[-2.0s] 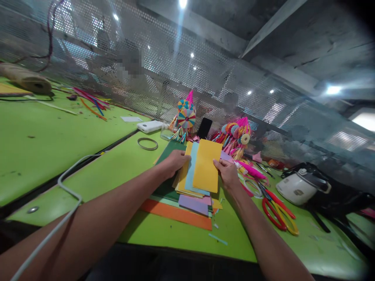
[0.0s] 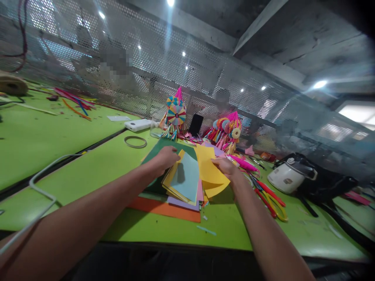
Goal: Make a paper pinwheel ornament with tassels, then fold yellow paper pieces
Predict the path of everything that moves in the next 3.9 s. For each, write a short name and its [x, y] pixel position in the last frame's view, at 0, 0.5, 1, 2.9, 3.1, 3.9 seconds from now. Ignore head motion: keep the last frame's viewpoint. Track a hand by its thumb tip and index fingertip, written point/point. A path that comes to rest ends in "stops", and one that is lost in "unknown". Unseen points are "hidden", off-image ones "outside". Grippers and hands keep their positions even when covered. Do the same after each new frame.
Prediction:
stack of colored paper sheets: [184, 180] [185, 187] [185, 187] [223, 192] stops
yellow paper sheet: hidden [206, 177] [203, 178] [195, 147] [187, 147] [190, 153]
yellow paper sheet: hidden [219, 205] [219, 207] [205, 168] [197, 162] [199, 181]
left hand: [180, 159]/[179, 154] [188, 167]/[182, 175] [187, 161]/[183, 165] [161, 135]/[165, 135] [159, 131]/[163, 130] [177, 140]/[178, 150]

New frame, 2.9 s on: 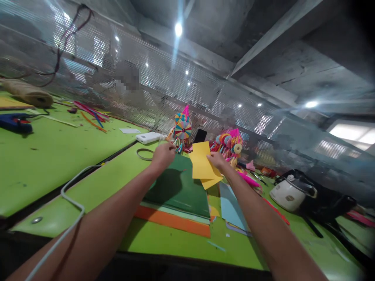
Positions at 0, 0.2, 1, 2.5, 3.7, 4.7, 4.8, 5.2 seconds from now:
yellow paper sheet: [202, 161] [194, 160] [200, 167] [180, 179] [190, 189] stops
yellow paper sheet: [211, 182] [203, 175] [208, 194] [203, 187] stops
left hand: [173, 149]/[176, 149] [172, 145]/[175, 145] [188, 154]/[188, 164] [172, 160]/[176, 154] [177, 187]/[181, 186] [182, 184]/[181, 182] [180, 185]/[177, 186] [171, 194]/[176, 195]
right hand: [206, 153]/[205, 154] [194, 152]/[194, 152] [203, 164]/[200, 164] [198, 190]/[191, 191] [201, 191]/[197, 190] [194, 180]/[196, 187] [196, 183]/[197, 189] [202, 196]/[197, 196]

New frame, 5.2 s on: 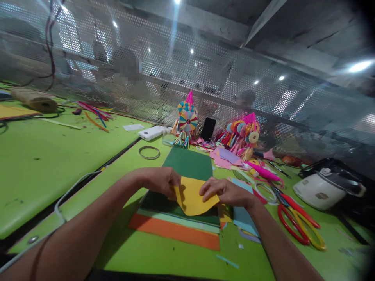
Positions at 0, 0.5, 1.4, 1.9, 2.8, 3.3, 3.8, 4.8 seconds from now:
left hand: [174, 201]/[180, 201] [180, 196]/[177, 194] [184, 181]/[184, 183] [183, 180]/[184, 184] [188, 180]/[187, 183] stops
right hand: [210, 203]/[204, 202] [206, 191]/[203, 192] [200, 183]/[201, 188] [203, 184]/[204, 190] [205, 185]/[205, 190] [206, 195]/[205, 198] [202, 187]/[205, 194] [201, 185]/[201, 188]

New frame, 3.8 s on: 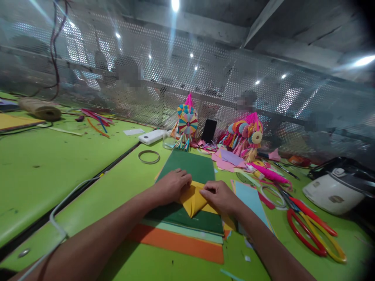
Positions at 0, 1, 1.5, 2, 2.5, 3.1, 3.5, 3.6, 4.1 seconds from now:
left hand: [188, 184]/[187, 187] [187, 185]/[188, 188] [187, 185]/[188, 186] [188, 185]/[187, 187] [187, 185]/[187, 186] [187, 187]/[188, 185] [188, 185]/[187, 187] [189, 187]/[187, 191] [184, 198]/[187, 203]
right hand: [202, 191]/[206, 199] [202, 189]/[202, 192] [202, 190]/[202, 192] [202, 189]/[202, 192] [202, 188]/[202, 191] stops

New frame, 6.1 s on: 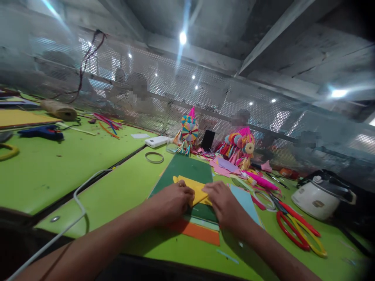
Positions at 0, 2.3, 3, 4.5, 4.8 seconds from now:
yellow paper sheet: [196, 194] [187, 188] [186, 187] [190, 192] [189, 191]
right hand: [210, 198]/[200, 192] [196, 195]/[188, 195] [193, 194]/[188, 195] [189, 210]/[189, 192] [191, 201]/[190, 191]

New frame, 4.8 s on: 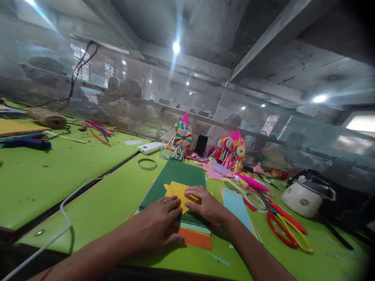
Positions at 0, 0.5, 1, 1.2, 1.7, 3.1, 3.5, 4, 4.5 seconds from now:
right hand: [184, 207]/[183, 197] [194, 196]/[187, 195] [197, 196]/[193, 199] [198, 195]/[194, 196] [192, 190]/[194, 191] stops

